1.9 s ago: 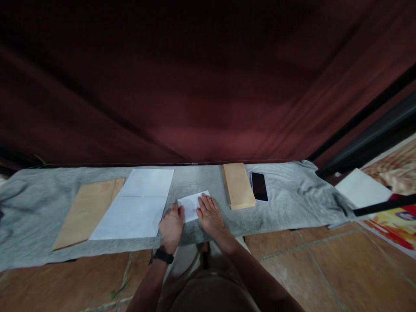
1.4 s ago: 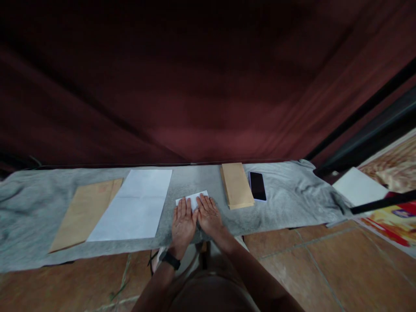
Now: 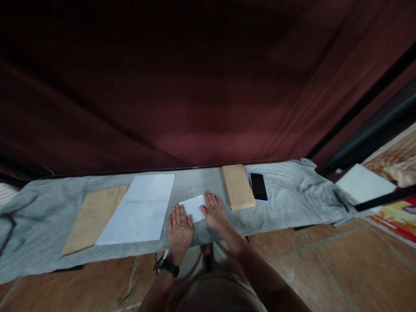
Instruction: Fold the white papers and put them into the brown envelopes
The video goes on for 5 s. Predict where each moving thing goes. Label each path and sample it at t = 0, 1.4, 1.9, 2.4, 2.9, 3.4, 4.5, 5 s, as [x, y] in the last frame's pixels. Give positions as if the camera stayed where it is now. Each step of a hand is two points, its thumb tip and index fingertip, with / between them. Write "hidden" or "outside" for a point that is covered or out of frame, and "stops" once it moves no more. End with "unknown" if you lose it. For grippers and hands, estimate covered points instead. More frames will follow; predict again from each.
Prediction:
folded white paper: [193, 209] [195, 207] [199, 199] [200, 212] stops
left hand: [188, 218]/[181, 206] [181, 227]/[189, 217] [186, 209]/[177, 204] [187, 213]/[186, 203] [187, 211]/[186, 199] [202, 217]/[194, 205] [188, 218]/[186, 212] [187, 216]/[186, 210]
right hand: [202, 207]/[204, 195] [207, 212]/[206, 201] [206, 205]/[200, 208] [217, 208]/[216, 205] [200, 217]/[197, 207] [205, 216]/[202, 204] [210, 215]/[213, 201] [209, 215]/[208, 202]

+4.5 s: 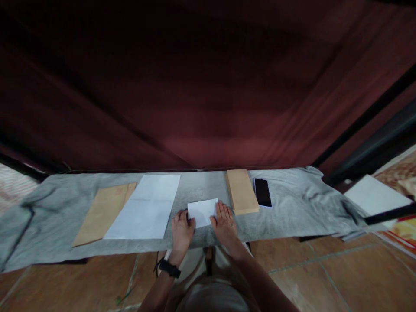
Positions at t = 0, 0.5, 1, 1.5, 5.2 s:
brown envelope: [101, 213] [101, 213] [101, 213] [101, 213] [200, 236]
left hand: [191, 219]/[190, 213] [190, 217]/[190, 211] [195, 214]/[193, 204] [200, 218]/[192, 206] [199, 252]/[208, 221]
right hand: [213, 217]/[216, 204] [212, 217]/[211, 204] [201, 220]/[199, 209] [208, 218]/[209, 205] [218, 240]/[215, 242]

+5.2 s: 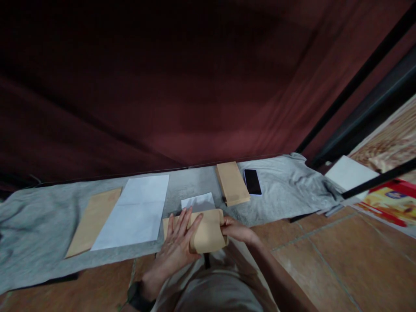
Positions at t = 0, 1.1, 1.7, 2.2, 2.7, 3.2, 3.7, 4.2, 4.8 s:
folded white paper: [198, 205] [198, 205] [198, 205] [198, 205] [199, 206] [198, 206] [209, 197] [208, 211] [206, 216]
brown envelope: [194, 232] [201, 243] [204, 252] [184, 245] [164, 241] [163, 242] [162, 239] [163, 240] [168, 238]
left hand: [195, 248]/[201, 217] [200, 255]/[206, 230] [204, 266]/[215, 240] [189, 251]/[193, 226] [173, 244]/[166, 222] [171, 244]/[166, 221] [172, 243]/[165, 220] [172, 242]/[167, 219] [177, 241]/[173, 217]
right hand: [212, 234]/[209, 236] [225, 239]/[224, 243] unknown

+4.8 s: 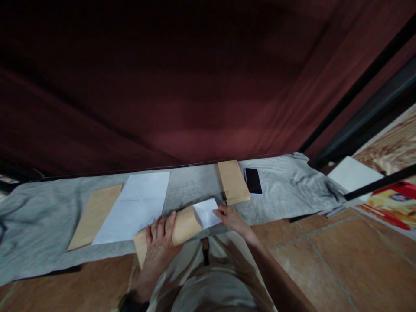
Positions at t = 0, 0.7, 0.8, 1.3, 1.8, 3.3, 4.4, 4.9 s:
folded white paper: [205, 214] [207, 208] [207, 209] [208, 207] [211, 207] hidden hidden hidden
brown envelope: [168, 235] [179, 228] [180, 228] [180, 226] [182, 223] [193, 197] stops
left hand: [176, 238]/[173, 214] [186, 233]/[185, 210] [186, 232]/[185, 209] [186, 231]/[187, 209] [186, 229]/[189, 207] [200, 219]/[181, 206] [191, 222]/[188, 211] [192, 212]/[193, 204]
right hand: [215, 212]/[220, 220] [205, 216]/[206, 224] [206, 215]/[205, 220] [208, 213]/[207, 216] [208, 213]/[209, 214] unknown

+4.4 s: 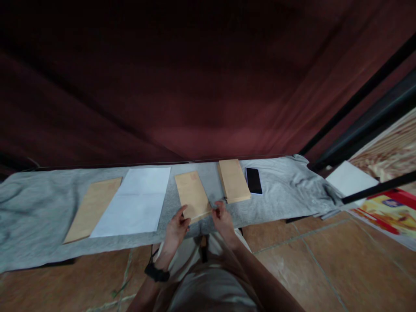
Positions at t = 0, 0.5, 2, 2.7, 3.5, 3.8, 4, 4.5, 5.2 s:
left hand: [190, 219]/[188, 208] [191, 209]/[193, 201] [201, 205]/[204, 193] [193, 220]/[197, 214] [192, 230]/[194, 216] [189, 232]/[191, 218] [192, 233]/[190, 217] [204, 230]/[203, 213] [190, 231]/[189, 218]
right hand: [210, 210]/[211, 207] [207, 218]/[199, 212] [207, 219]/[201, 215] [206, 215]/[203, 215] [197, 229]/[193, 218] [207, 221]/[203, 212] stops

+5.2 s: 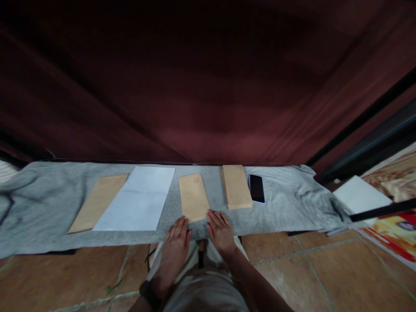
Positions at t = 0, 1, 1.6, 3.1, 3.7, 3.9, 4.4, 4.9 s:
left hand: [189, 234]/[189, 220] [199, 211]/[194, 202] unknown
right hand: [208, 225]/[205, 215] [207, 212]/[202, 210] [202, 218]/[198, 222] [210, 228]/[201, 218] [209, 225]/[202, 219] [203, 230]/[197, 218] [204, 230]/[199, 218] [210, 227]/[206, 215]

